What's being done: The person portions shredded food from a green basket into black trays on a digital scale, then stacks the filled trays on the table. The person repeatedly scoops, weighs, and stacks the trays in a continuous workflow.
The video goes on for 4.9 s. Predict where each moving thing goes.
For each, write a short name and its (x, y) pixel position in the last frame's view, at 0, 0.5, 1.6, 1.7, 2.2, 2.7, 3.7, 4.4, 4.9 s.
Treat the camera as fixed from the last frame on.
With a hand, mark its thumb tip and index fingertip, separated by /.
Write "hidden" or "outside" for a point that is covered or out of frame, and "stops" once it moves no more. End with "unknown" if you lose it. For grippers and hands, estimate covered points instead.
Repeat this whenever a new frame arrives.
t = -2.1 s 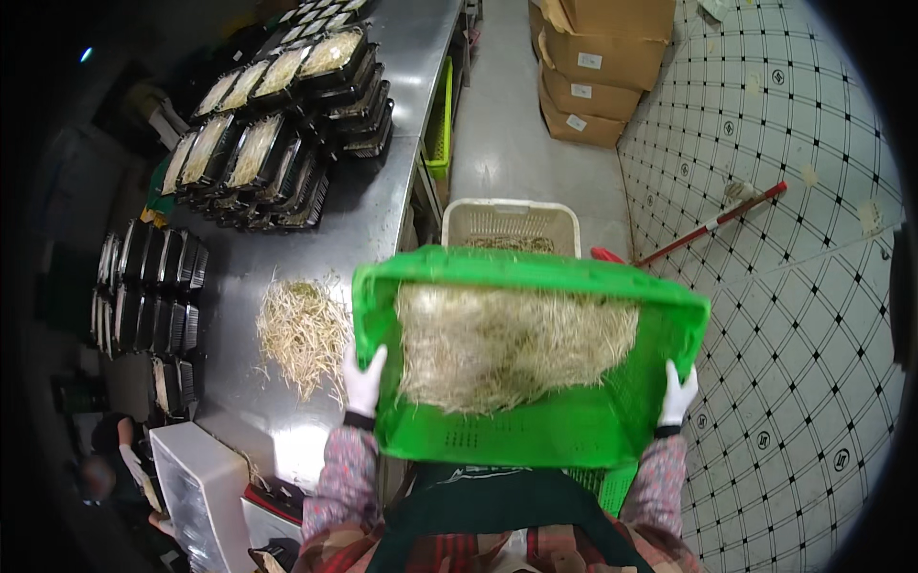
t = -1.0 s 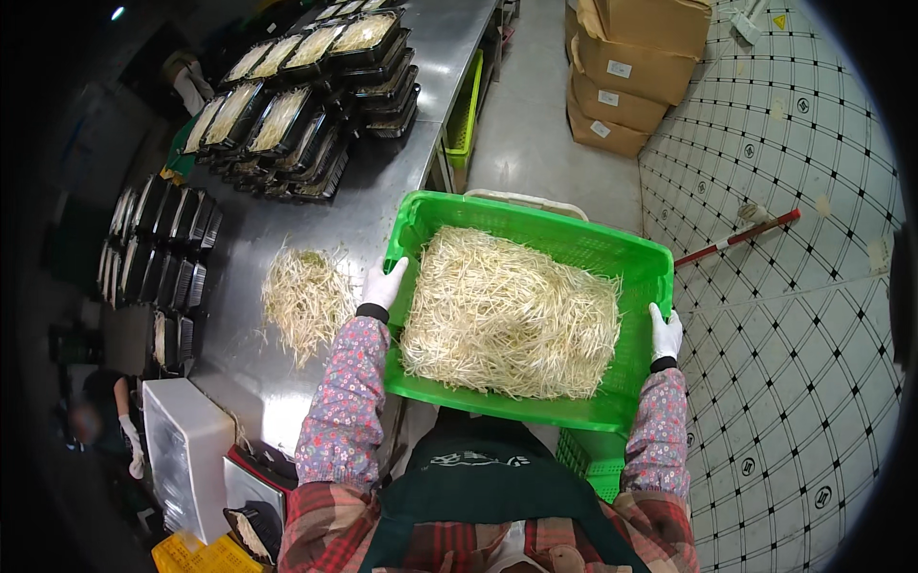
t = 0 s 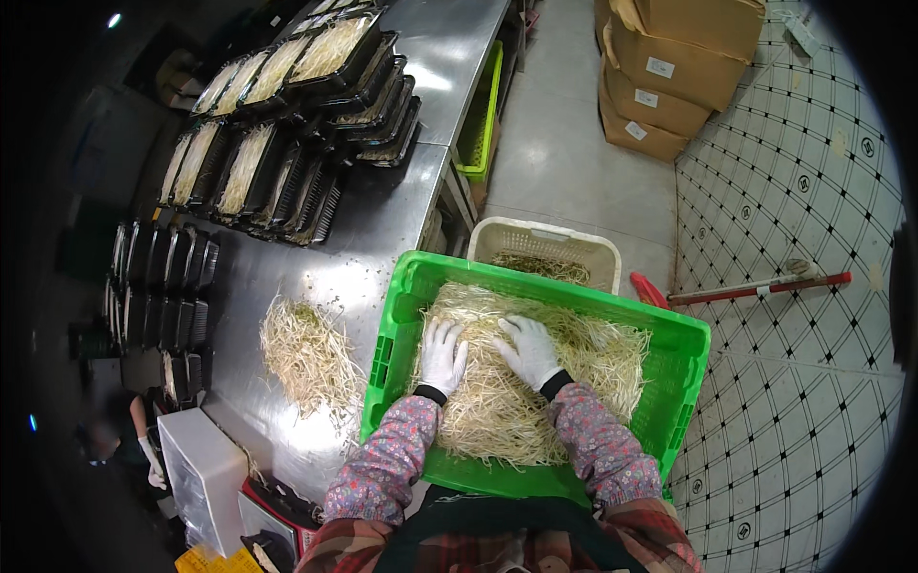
large bunch of sprouts: (485, 351) (462, 333) (349, 419) (288, 438) (252, 417) (241, 410) stops
left hand: (467, 345)/(462, 327) (461, 360)/(453, 341) (351, 418)/(373, 381) (298, 438)/(314, 397) (270, 450)/(276, 420) (262, 442)/(276, 428) (289, 444)/(274, 431) (313, 452)/(300, 446) (333, 474)/(305, 461)
right hand: (494, 340)/(503, 318) (459, 292)/(478, 299) (352, 438)/(338, 400) (287, 455)/(266, 420) (271, 449)/(253, 424) (291, 447)/(269, 431) (284, 423)/(266, 403) (313, 417)/(295, 405) (301, 448)/(271, 426)

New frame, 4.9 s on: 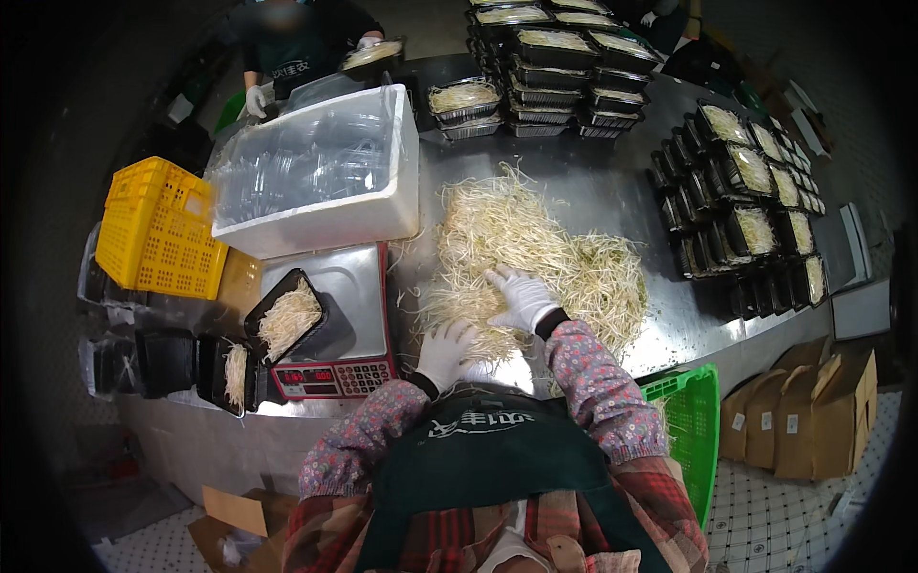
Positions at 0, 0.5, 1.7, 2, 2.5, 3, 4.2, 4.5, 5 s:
black tray of sprouts: (285, 315) (285, 315) (285, 315) (287, 316) (327, 301) stops
handful of sprouts: hidden (490, 300) (469, 316) (468, 318) (472, 304) (391, 271) (344, 293) hidden hidden
left hand: (472, 365)/(476, 331) (476, 326)/(466, 289) (418, 353)/(403, 320) (300, 327)/(286, 301) (333, 314)/(325, 284) (291, 303)/(295, 278) (320, 305)/(321, 279) (246, 296)/(240, 274) (294, 301)/(281, 282)
right hand: (495, 323)/(493, 274) (514, 318)/(513, 281) (480, 331)/(481, 278) (478, 328)/(480, 283) (477, 312)/(488, 284) (390, 293)/(393, 255) (398, 270)/(405, 263) (489, 291)/(494, 285) (387, 252)/(386, 240)

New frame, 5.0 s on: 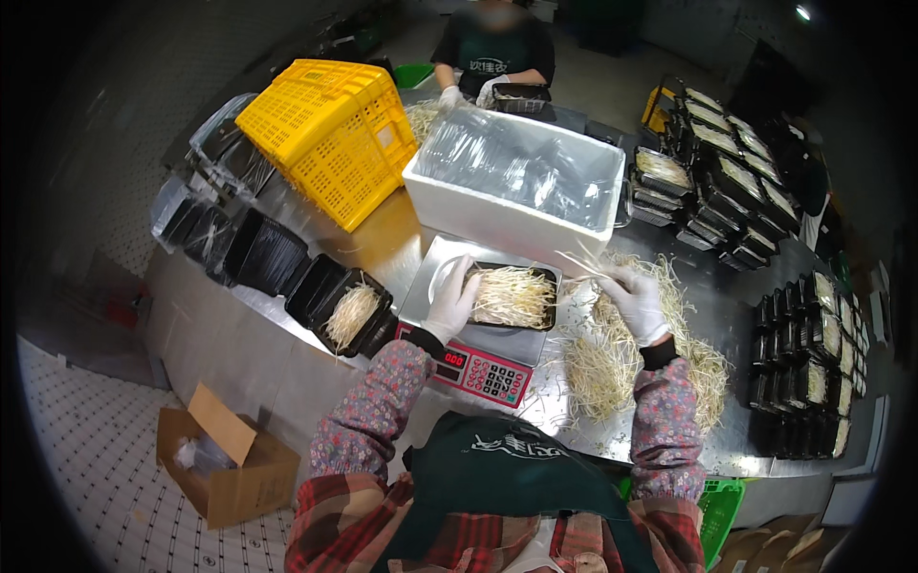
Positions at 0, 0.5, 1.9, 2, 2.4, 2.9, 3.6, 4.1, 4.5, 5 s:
clear plastic lid: hidden hidden (625, 205) (625, 205) (622, 212) (584, 268) (510, 297) stops
left hand: (471, 280)/(461, 256) (460, 279)/(440, 248) (515, 316)/(510, 278) (516, 323)/(508, 275) (472, 293)/(466, 257) (406, 222)/(465, 233) (440, 257)/(441, 246) (442, 258)/(442, 245) (440, 256)/(433, 242) (471, 252)/(468, 240)
right hand: (597, 284)/(595, 274) (540, 281)/(541, 256) (500, 286)/(513, 277) (507, 285)/(517, 270) (623, 209)/(633, 214) (613, 262)/(600, 246) (534, 310)/(563, 276) (483, 301)/(490, 270) (506, 293)/(508, 266) (509, 298)/(532, 268)

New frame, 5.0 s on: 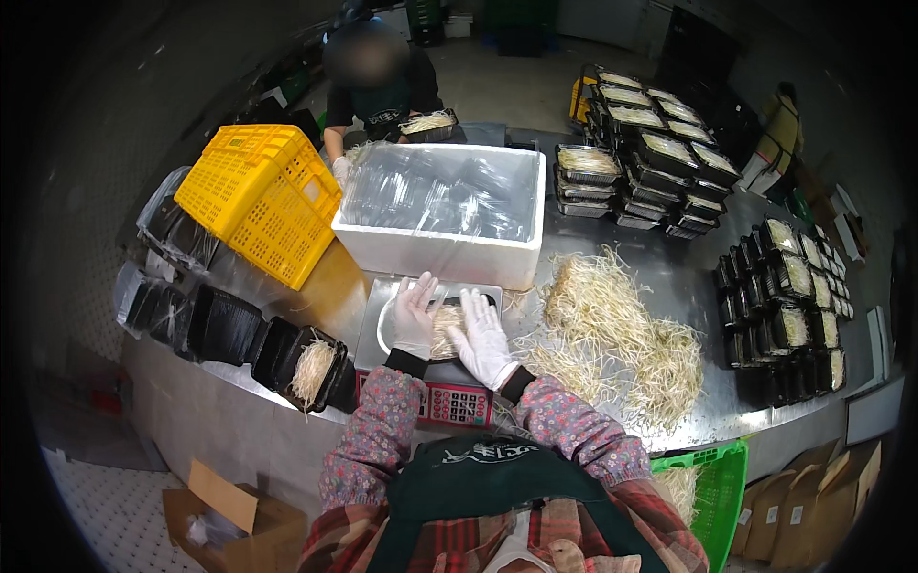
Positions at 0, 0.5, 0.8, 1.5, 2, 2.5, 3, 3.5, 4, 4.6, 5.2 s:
black tray of sprouts: (452, 329) (452, 329) (451, 329) (453, 333) (456, 328) (531, 339) (803, 321) stops
black tray of sprouts: (311, 370) (311, 370) (311, 370) (311, 370) (311, 370) (311, 370) (311, 370) (311, 370) (313, 366) (434, 323) (441, 326)
clear plastic lid: (452, 327) (451, 328) (451, 328) (453, 332) (456, 326) (533, 338) (805, 319) stops
left hand: (408, 289)/(406, 277) (386, 303)/(379, 273) (413, 353)/(409, 323) (406, 317)/(411, 315) (414, 357)/(411, 356) (518, 341)/(521, 324) (582, 329)/(578, 303) (375, 321)/(361, 305) (328, 384)/(322, 377) (421, 359)/(427, 346) (564, 331)/(568, 304)
right hand: (453, 325)/(471, 291) (525, 274)/(530, 239) (496, 337)/(493, 305) (474, 295)/(481, 300) (496, 347)/(507, 345) (560, 355)/(571, 352) (803, 335)/(802, 343) (790, 347)/(785, 354) (707, 376)/(708, 371) (670, 367)/(669, 362) (587, 336)/(605, 302)

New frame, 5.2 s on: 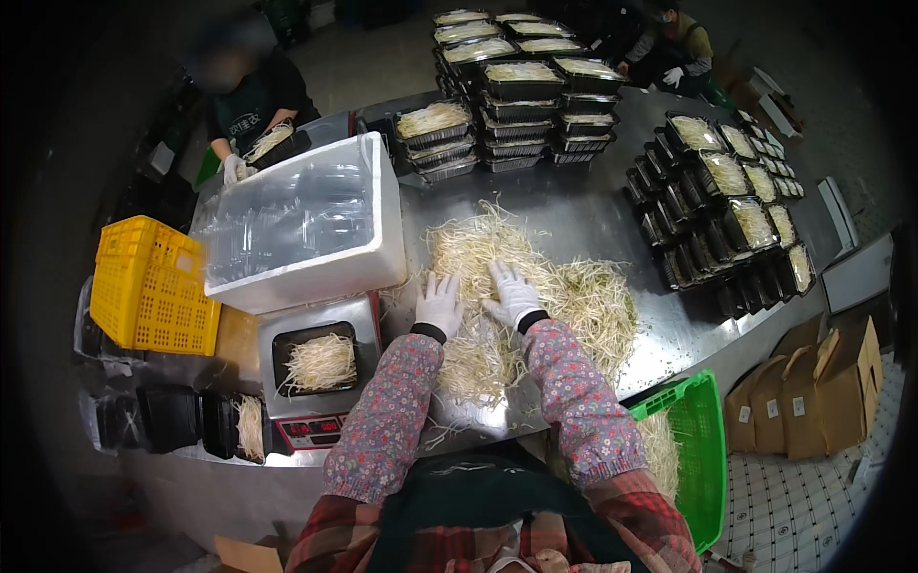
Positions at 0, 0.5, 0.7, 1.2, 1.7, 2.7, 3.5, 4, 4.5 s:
black tray of sprouts: (316, 360) (316, 360) (316, 360) (316, 360) (316, 360) (316, 360) (316, 360) (339, 349) (332, 351)
handful of sprouts: hidden hidden hidden (475, 322) (484, 370) (489, 358) (456, 341) (433, 309) (343, 334)
left hand: (462, 310)/(457, 280) (456, 299)/(447, 273) (474, 391)/(459, 339) (462, 338)/(449, 308) (456, 371)/(466, 352) (458, 364)/(472, 340) (437, 401)/(436, 380) (309, 360)/(298, 338) (321, 353)/(301, 327)
right hand: (488, 307)/(498, 264) (495, 296)/(499, 268) (493, 390)/(487, 344) (502, 334)/(494, 296) (508, 312)/(504, 292) (523, 310)/(523, 300) (477, 358)/(477, 317) (438, 340)/(432, 289) (338, 365)/(322, 332)

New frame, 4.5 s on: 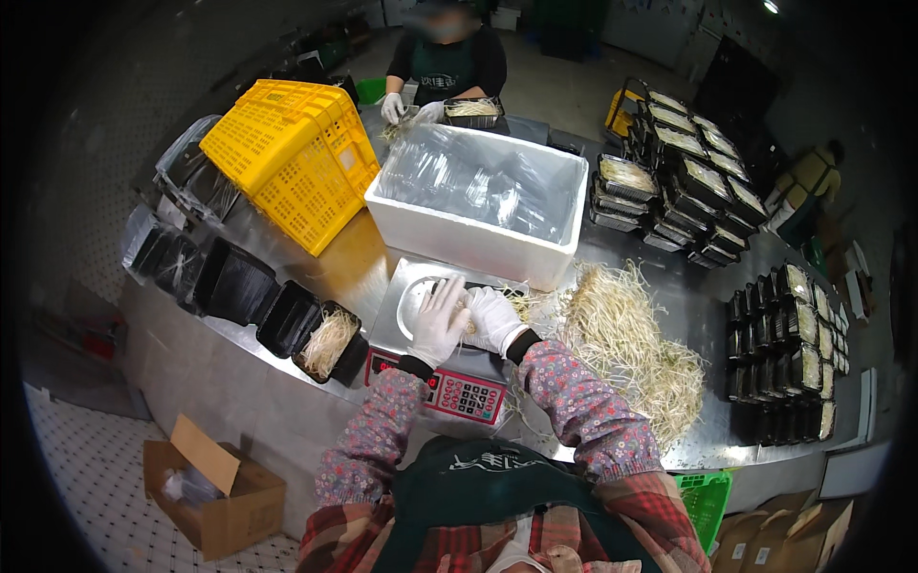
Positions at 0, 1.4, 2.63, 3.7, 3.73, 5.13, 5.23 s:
left hand: (464, 311)/(456, 279) (373, 314)/(373, 300) (469, 318)/(473, 291) (442, 350)/(437, 271) (450, 348)/(448, 269) (451, 339)/(421, 291) (467, 333)/(441, 292)
right hand: (463, 331)/(465, 294) (588, 357)/(587, 357) (513, 336)/(521, 302) (538, 345)/(550, 289) (531, 342)/(539, 291) (520, 345)/(530, 293) (512, 343)/(522, 307)

